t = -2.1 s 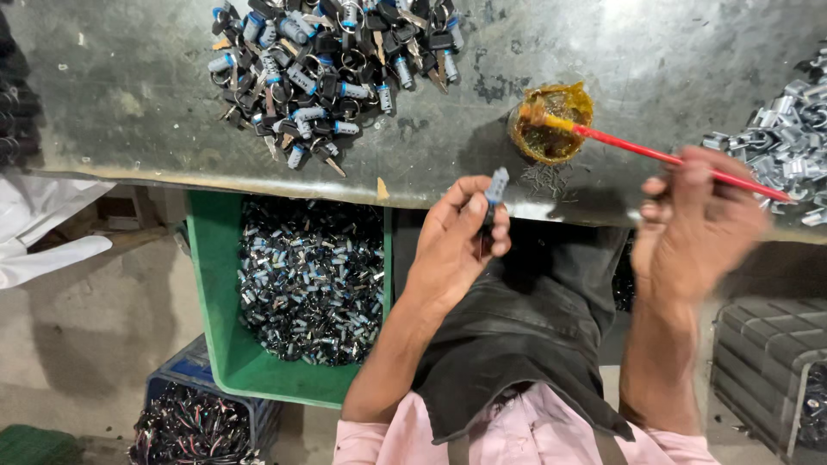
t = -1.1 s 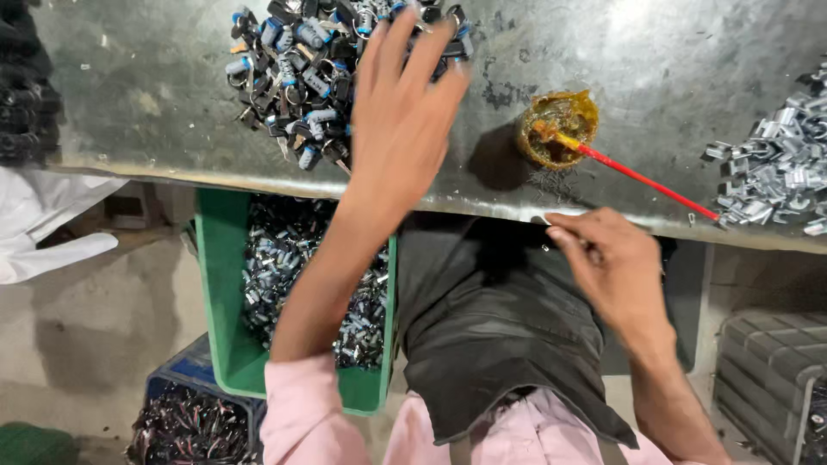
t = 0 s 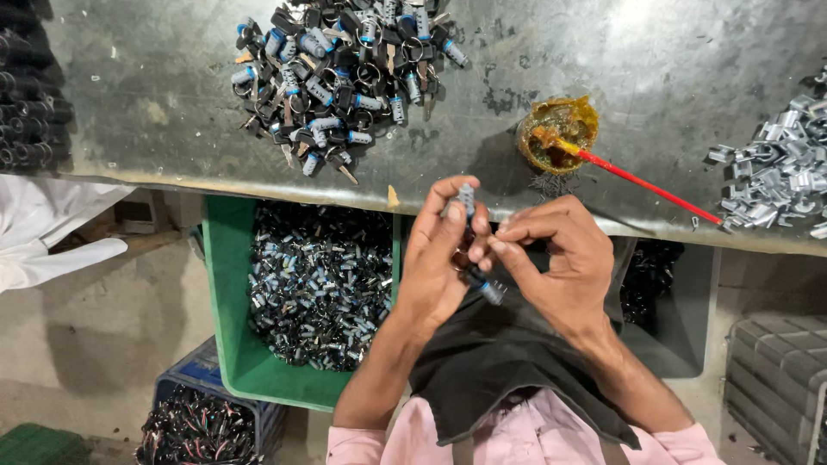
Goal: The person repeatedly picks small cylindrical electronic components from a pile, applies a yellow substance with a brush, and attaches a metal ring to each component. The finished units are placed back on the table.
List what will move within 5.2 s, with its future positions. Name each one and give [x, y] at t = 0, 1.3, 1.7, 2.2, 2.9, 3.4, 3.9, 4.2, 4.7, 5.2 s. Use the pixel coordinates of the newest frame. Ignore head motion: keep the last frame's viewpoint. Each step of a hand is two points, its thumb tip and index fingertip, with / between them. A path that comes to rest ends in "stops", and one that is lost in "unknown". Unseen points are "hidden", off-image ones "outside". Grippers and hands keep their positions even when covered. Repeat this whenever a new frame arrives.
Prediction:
red-handled brush: [633, 180] [674, 202] [636, 175] stops
grey-blue lock cylinder with key: [465, 204] [515, 179] [479, 183] [451, 206] [453, 226] hidden hidden hidden hidden hidden
grey-blue lock cylinder with key: [488, 291] [504, 266] [499, 272] [498, 237] [521, 270] [538, 257] [525, 255] [516, 253] [481, 286] [466, 268]
left hand: [455, 210]/[470, 187] [497, 189]/[512, 182] [467, 192]/[495, 174] [461, 219]/[461, 204] [492, 256]/[489, 241] [483, 251]/[481, 246] [474, 251]/[467, 247] [466, 259]/[463, 258] [447, 276]/[445, 274] [462, 311]/[474, 280]
right hand: [498, 241]/[512, 231] [680, 197]/[674, 199] [575, 227]/[570, 210] [489, 256]/[513, 232] [532, 250]/[521, 232] [521, 259]/[512, 248] [489, 285]/[499, 257] [487, 277]/[491, 266] [477, 317]/[469, 309] [478, 292]/[466, 254]

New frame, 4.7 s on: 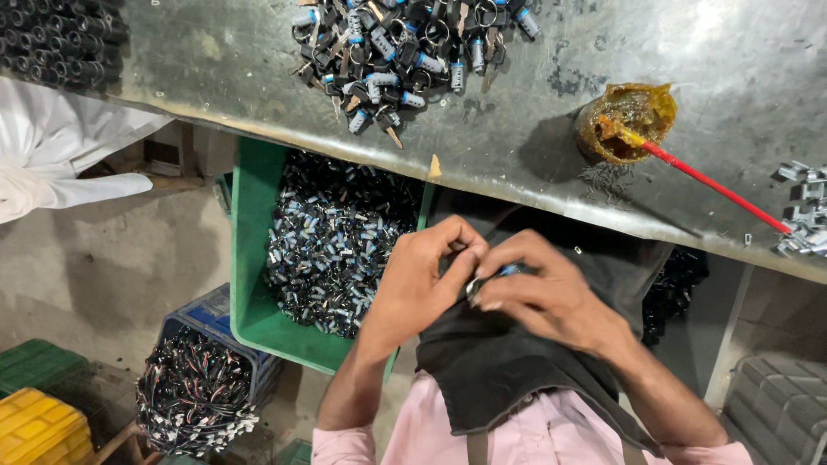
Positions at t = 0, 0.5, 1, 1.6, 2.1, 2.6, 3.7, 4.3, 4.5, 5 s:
red-handled brush: [698, 177] [698, 177] [698, 177] [698, 177] [698, 177] [698, 177] [698, 177] [707, 198] [762, 186] [700, 177]
grey-blue lock cylinder with key: [505, 271] [492, 251] [475, 276] [485, 217] [519, 218] [518, 201] [542, 215] [534, 170] [535, 175] [492, 247]
left hand: [473, 255]/[471, 253] [481, 293]/[499, 263] [493, 282]/[477, 260] [503, 224]/[510, 222] [532, 226]/[527, 229] [512, 210]/[526, 190] [525, 220]/[543, 205] [515, 179]/[524, 174] [516, 185]/[524, 178] [471, 246]/[504, 223]
right hand: [495, 301]/[490, 292] [499, 278]/[493, 239] [560, 232]/[570, 190] [541, 227]/[547, 214] [543, 237]/[551, 228] [534, 228]/[547, 224] [598, 248]/[607, 207] [719, 206]/[707, 205] [755, 184]/[740, 181] [527, 241]/[527, 201]

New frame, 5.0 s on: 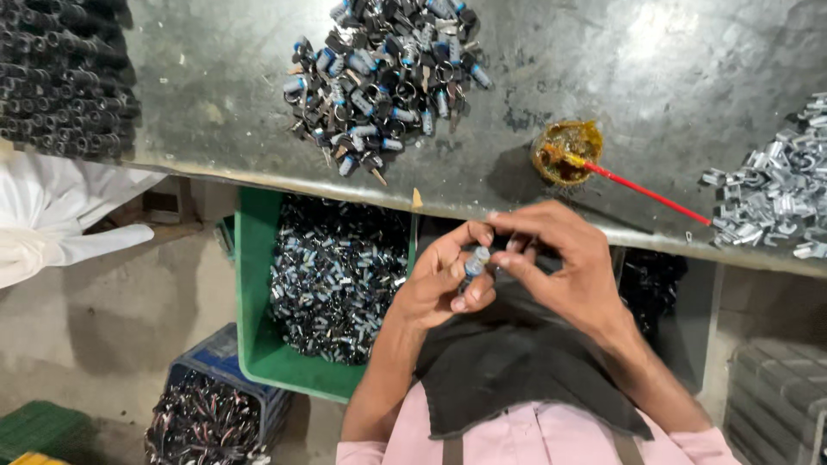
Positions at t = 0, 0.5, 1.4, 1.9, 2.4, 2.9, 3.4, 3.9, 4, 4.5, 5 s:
red-handled brush: [636, 189] [636, 189] [636, 189] [636, 189] [636, 189] [636, 189] [673, 207] [686, 208] [694, 196] [640, 180] [640, 180]
grey-blue lock cylinder with key: [474, 265] [457, 296] hidden hidden hidden hidden hidden hidden hidden hidden hidden
grey-blue lock cylinder with key: hidden hidden hidden [472, 216] [497, 236] [504, 236] [519, 178] [511, 188] [496, 216] hidden hidden
left hand: [455, 265]/[483, 242] [445, 297]/[444, 263] [449, 99]/[464, 81] [472, 226]/[479, 202] [488, 249]/[496, 234] [486, 248]/[498, 231] [500, 186]/[517, 182] [500, 196]/[513, 183] [490, 232]/[485, 206] [451, 128]/[429, 120] [435, 150]/[417, 145]
right hand: [504, 256]/[499, 222] [453, 265]/[454, 253] [513, 243]/[515, 252] [515, 247]/[526, 237] [513, 249]/[520, 238] [591, 230]/[596, 198] [669, 204]/[674, 206] [672, 199]/[677, 199] [690, 187]/[689, 186] [539, 227]/[541, 200] [515, 237]/[509, 222]

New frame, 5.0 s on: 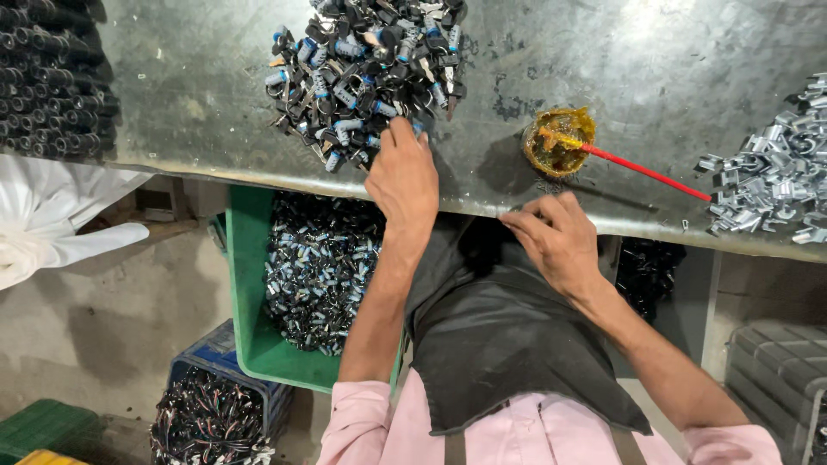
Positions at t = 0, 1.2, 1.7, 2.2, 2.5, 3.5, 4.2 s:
red-handled brush: [636, 167] [636, 167] [664, 165] [672, 188] [664, 191] [636, 175] [636, 175]
grey-blue lock cylinder with key: [417, 129] [504, 234] [512, 187] [518, 170] [505, 177] hidden hidden
grey-blue lock cylinder with key: hidden hidden hidden hidden hidden [404, 172] [495, 221]
left hand: [426, 140]/[407, 135] [493, 245]/[508, 228] [493, 198]/[505, 189] [495, 181]/[512, 175] [484, 179]/[501, 168] [399, 173]/[417, 170] [518, 226]/[513, 233]
right hand: [509, 228]/[503, 212] [519, 242]/[527, 234] [676, 163]/[678, 151] [684, 188]/[677, 186] [675, 192]/[671, 187] [508, 225]/[515, 187] [521, 240]/[527, 232]

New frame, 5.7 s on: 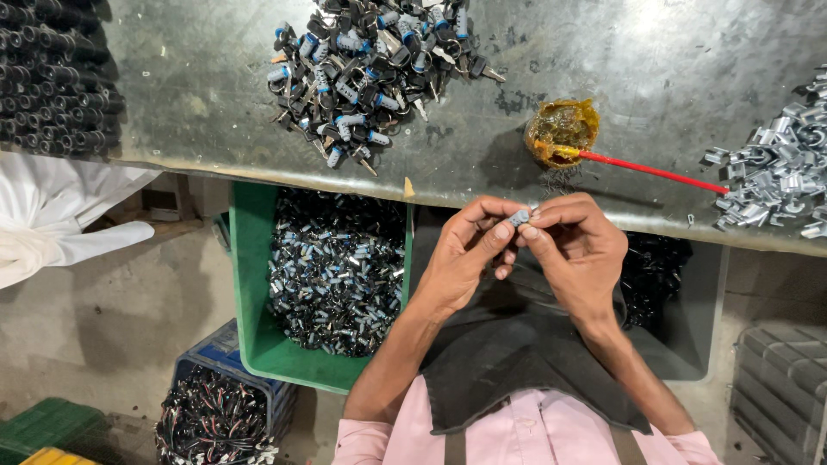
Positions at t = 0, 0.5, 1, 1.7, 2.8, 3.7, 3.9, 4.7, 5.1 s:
red-handled brush: [640, 169] [669, 172] [674, 145] [650, 137] stops
grey-blue lock cylinder with key: [518, 218] [511, 175] [507, 179] hidden hidden hidden hidden hidden hidden
pile of lock cylinders with keys: [372, 72] [372, 72] [372, 72] [372, 72] [372, 72] [373, 59] [373, 56] [398, 74] [394, 73]
left hand: [507, 226]/[519, 215] [493, 182]/[505, 178] [484, 185]/[505, 181] [519, 212]/[532, 170] [476, 210]/[496, 178] unknown
right hand: [527, 230]/[540, 220] [673, 176]/[670, 171] [666, 153]/[651, 156] [570, 205]/[591, 163] [573, 221]/[559, 197] [561, 231]/[565, 234] [561, 237]/[568, 236] [550, 238]/[555, 238] [539, 236]/[544, 233]

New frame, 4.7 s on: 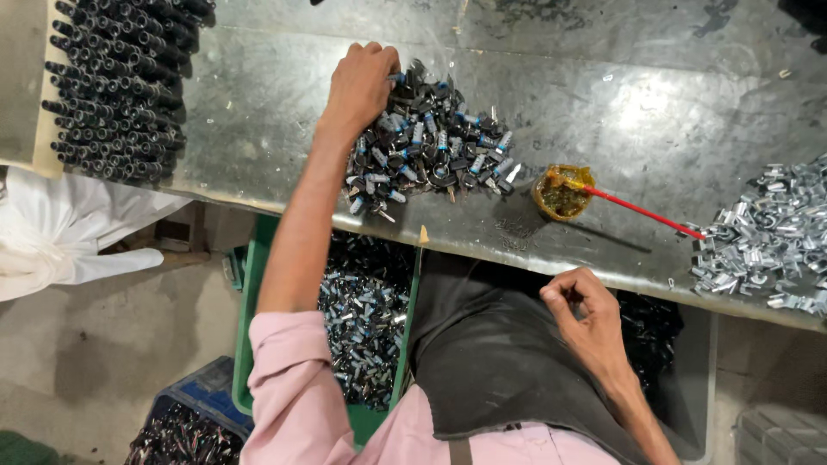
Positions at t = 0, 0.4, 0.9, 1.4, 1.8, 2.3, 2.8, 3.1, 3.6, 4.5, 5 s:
red-handled brush: [629, 207] [629, 207] [629, 207] [629, 207] [629, 207] [629, 207] [676, 234] [675, 239] [628, 225] stops
grey-blue lock cylinder with key: hidden hidden [361, 162] [491, 262] [496, 264] [511, 274] [528, 209] [527, 218] [371, 295] hidden hidden
grey-blue lock cylinder with key: hidden hidden hidden hidden hidden hidden hidden hidden hidden [450, 228] [510, 267]
left hand: [398, 65]/[401, 52] [298, 94]/[304, 103] [364, 134]/[362, 139] [485, 270]/[491, 255] [488, 273]/[497, 260] [496, 279]/[512, 266] [511, 217]/[522, 213] [511, 220]/[523, 216] [377, 295]/[371, 294] [448, 236]/[451, 218] [500, 278]/[508, 263]
right hand: [547, 292]/[551, 293] [536, 290]/[542, 288] [516, 294]/[519, 287] [508, 275]/[518, 268] [508, 275]/[514, 266] [557, 274]/[568, 243] [691, 237]/[685, 238] [694, 241]/[683, 240] [571, 288]/[571, 262] [543, 279]/[549, 274] [519, 276]/[528, 271]

